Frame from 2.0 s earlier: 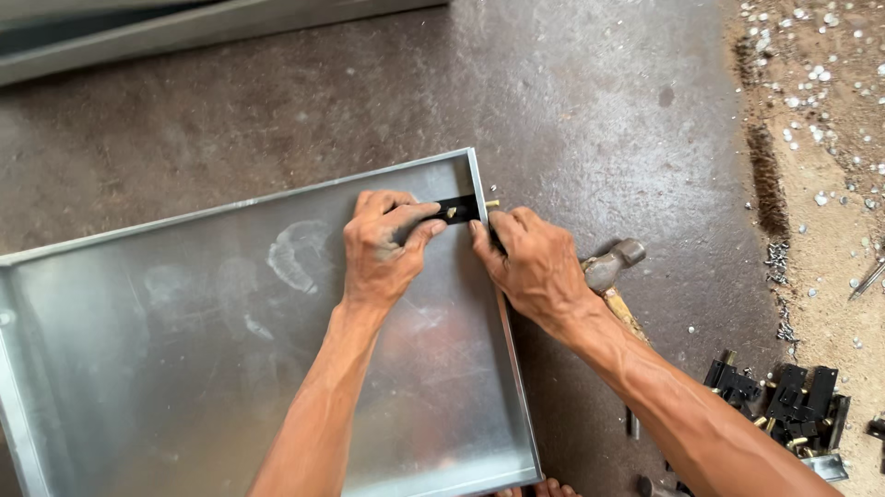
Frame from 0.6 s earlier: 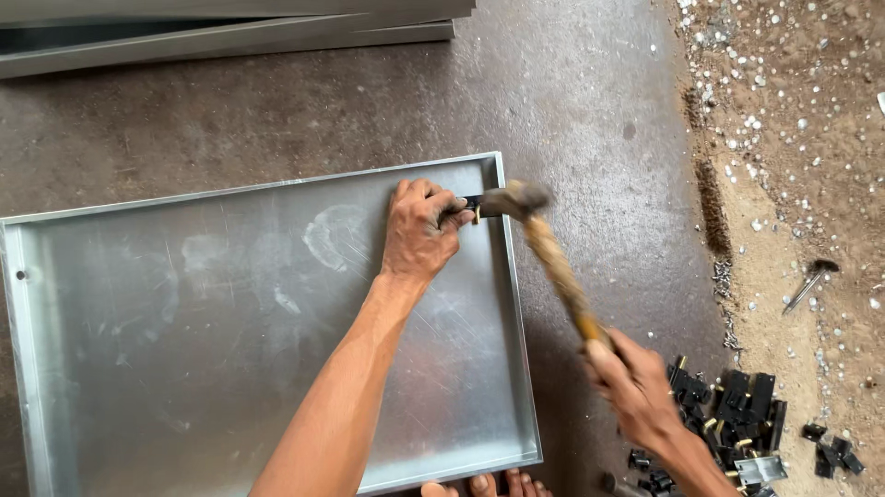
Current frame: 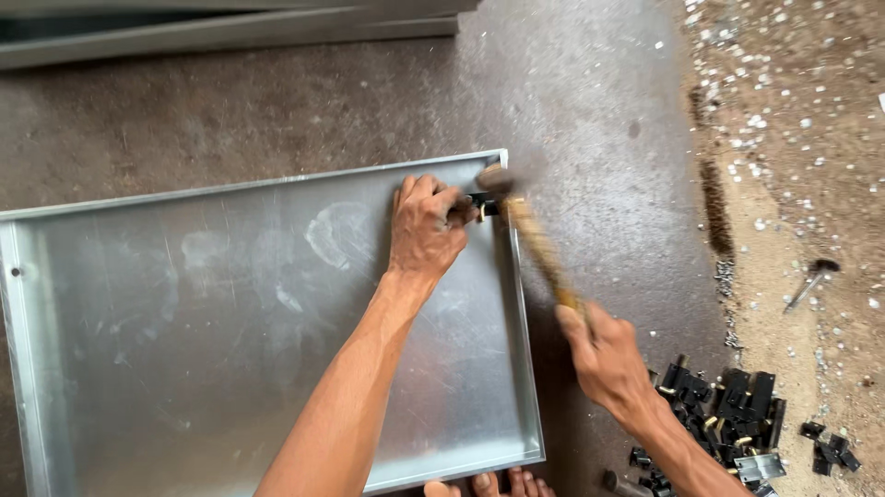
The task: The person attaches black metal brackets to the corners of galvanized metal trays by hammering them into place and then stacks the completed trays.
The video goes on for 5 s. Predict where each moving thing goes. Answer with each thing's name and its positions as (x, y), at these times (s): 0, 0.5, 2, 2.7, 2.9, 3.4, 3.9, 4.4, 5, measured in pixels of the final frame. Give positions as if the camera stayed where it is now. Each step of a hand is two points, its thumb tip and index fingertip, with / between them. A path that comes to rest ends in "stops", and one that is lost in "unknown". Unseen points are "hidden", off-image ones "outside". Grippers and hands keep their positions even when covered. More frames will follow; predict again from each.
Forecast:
wooden-handled ball-peen hammer: (543, 255) (722, 244) (670, 241) (642, 303) (664, 321) (630, 342) outside outside (678, 360)
thin steel punch rod: (636, 401) (636, 401) (514, 186) (642, 337) stops
short thick steel punch: (625, 485) (625, 485) (625, 485) (569, 348) (550, 301) (491, 158) (502, 166) (504, 157) (615, 301)
left hand: (467, 211)/(464, 205) (613, 367)/(607, 352) (488, 187)/(496, 170) (612, 460)/(613, 418) (625, 488)/(625, 457) (507, 171)/(510, 150) (497, 173)/(499, 144) (497, 164)/(497, 136) (569, 252)/(583, 253)
right hand: (571, 310)/(577, 335) (723, 334)/(699, 362) (675, 329)/(653, 351) (667, 374)/(667, 404) (685, 392)/(682, 421) (656, 408)/(651, 431) (815, 357)/(748, 367) (788, 332)/(715, 317) (725, 405)/(743, 388)

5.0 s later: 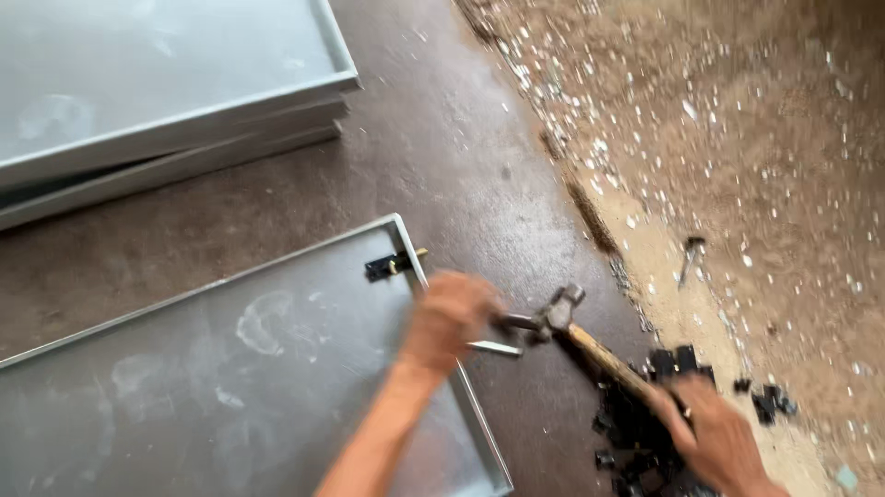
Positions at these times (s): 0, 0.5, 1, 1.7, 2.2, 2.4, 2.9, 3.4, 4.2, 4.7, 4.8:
galvanized metal tray: (228, 407) (228, 407) (232, 429) (240, 441) (219, 451) (216, 477) outside (263, 447) (254, 413) (246, 410) (246, 410)
wooden-handled ball-peen hammer: (608, 362) (626, 382) (626, 382) (626, 382) (626, 382) (626, 382) (626, 382) (623, 358) (471, 299) (461, 300) (461, 302)
thin steel punch rod: (494, 348) (494, 348) (494, 348) (494, 348) (553, 412) (585, 354) stops
short thick steel punch: (514, 323) (482, 53) stops
left hand: (475, 294)/(486, 292) (391, 288)/(379, 266) outside outside outside outside outside outside (394, 250)/(355, 222) (390, 251)/(358, 229) (388, 253)/(358, 230)
right hand: (651, 388)/(662, 368) (628, 278)/(635, 278) (617, 270)/(606, 261) (517, 308)/(504, 313) (549, 388)/(535, 377) (523, 405)/(515, 388) (426, 337)/(424, 309) (642, 404)/(667, 374) (521, 356)/(525, 375) (516, 358)/(529, 390) (519, 358)/(529, 389)

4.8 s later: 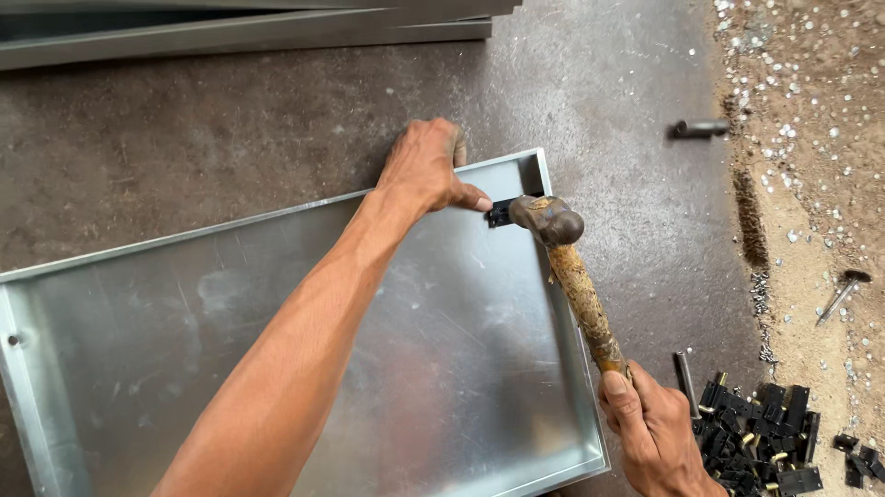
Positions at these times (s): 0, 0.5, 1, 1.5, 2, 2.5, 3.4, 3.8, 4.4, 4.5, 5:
galvanized metal tray: (304, 359) (304, 359) (304, 359) (304, 359) (304, 359) (282, 345) outside hidden (249, 303) stops
wooden-handled ball-peen hammer: (581, 301) (578, 296) (553, 297) (564, 290) (628, 255) (644, 358) (645, 326) stops
left hand: (485, 207)/(455, 169) (483, 210)/(451, 165) (482, 211)/(451, 171) (485, 208)/(457, 140) (485, 209)/(461, 142) (499, 192)/(474, 149) outside unknown
right hand: (615, 375)/(611, 408) (615, 371)/(613, 405) (597, 371)/(594, 394) (610, 364)/(606, 404) (637, 351)/(613, 373) (653, 377)/(654, 383) (498, 385)/(520, 335) outside (455, 454)/(468, 411) (452, 448)/(467, 403) (667, 365)/(686, 340)

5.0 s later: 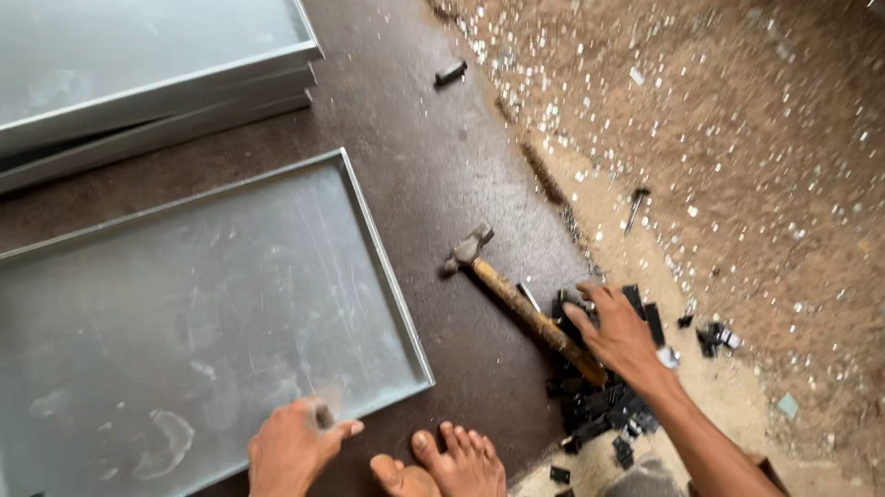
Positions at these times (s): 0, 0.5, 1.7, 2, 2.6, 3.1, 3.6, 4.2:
wooden-handled ball-peen hammer: (523, 306) (523, 306) (523, 306) (523, 306) (523, 306) (523, 306) (522, 292) (472, 355)
black latch bracket with brass bolt: hidden hidden (388, 350) (389, 354) (390, 349) (414, 334) stops
left hand: (357, 423)/(327, 411) (525, 350)/(501, 306) (383, 354)/(379, 345) (381, 357)/(379, 350) (391, 361)/(383, 345) (412, 346)/(406, 332) (419, 347)/(403, 336) (412, 345)/(404, 343)
right hand: (534, 324)/(551, 303) (553, 300)/(552, 302) (527, 286)/(511, 277) (443, 323)/(435, 312) (419, 360)/(428, 346) (440, 347)/(447, 335) (551, 341)/(569, 331) (506, 406)/(517, 421)

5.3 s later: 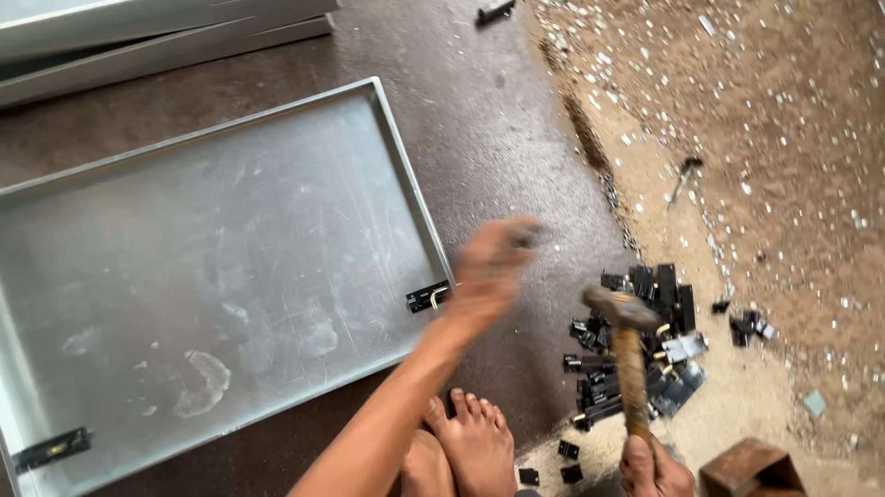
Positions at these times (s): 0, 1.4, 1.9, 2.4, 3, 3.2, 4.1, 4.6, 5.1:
wooden-handled ball-peen hammer: (631, 373) (563, 328) (558, 358) (582, 364) (558, 333) (781, 429) (571, 330) (599, 374) (599, 374)
thin steel punch rod: (523, 237) (438, 248) (582, 308) stops
short thick steel punch: (495, 11) (495, 11) (478, 83) (460, 161) (448, 277) (453, 273) (539, 366) (591, 422) (591, 422)
left hand: (528, 249)/(534, 239) (448, 259)/(454, 249) (519, 61)/(521, 19) (467, 184)/(470, 160) (442, 280)/(455, 260) (440, 275)/(456, 255) (449, 310)/(447, 281) (441, 306)/(426, 284) (458, 346)/(418, 284)
right hand: (639, 435)/(623, 435) (589, 389)/(590, 406) (607, 385)/(609, 395) (591, 418)/(596, 414) (589, 398)/(582, 417) (636, 414)/(605, 399) (595, 405)/(599, 393) (634, 257)/(635, 249) (646, 251)/(647, 245)

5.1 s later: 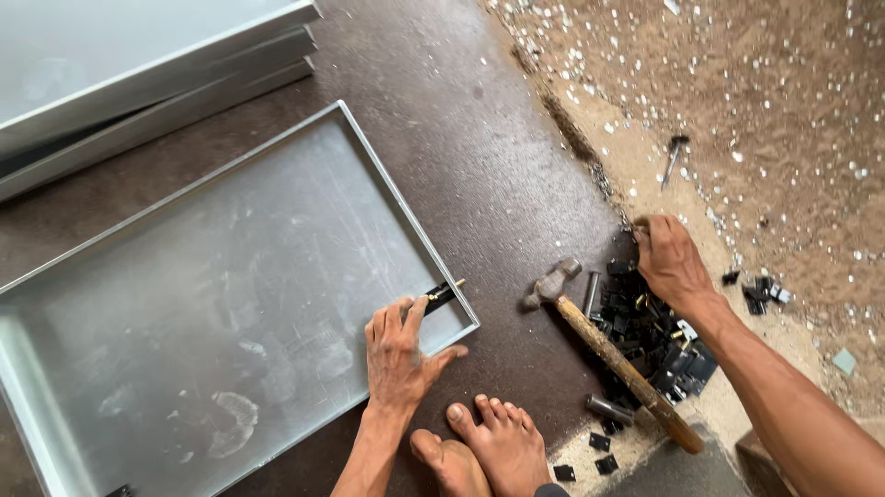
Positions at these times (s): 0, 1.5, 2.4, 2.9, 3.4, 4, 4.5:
galvanized metal tray: (221, 318) (228, 314) (219, 332) (211, 335) stops
wooden-handled ball-peen hammer: (613, 359) (592, 337) (514, 335) (532, 332) (534, 344) (687, 311) (593, 306)
left hand: (467, 352)/(419, 297) (422, 351)/(406, 347) (428, 349)/(420, 349) (431, 349)/(423, 348) (428, 328)/(422, 328) (431, 279)/(410, 280) (410, 277)/(407, 273)
right hand: (639, 232)/(640, 225) (596, 385)/(621, 351) (544, 392)/(558, 412) (559, 399)/(572, 424) (567, 406)/(574, 427) (617, 398)/(588, 398) (584, 394)/(574, 412)

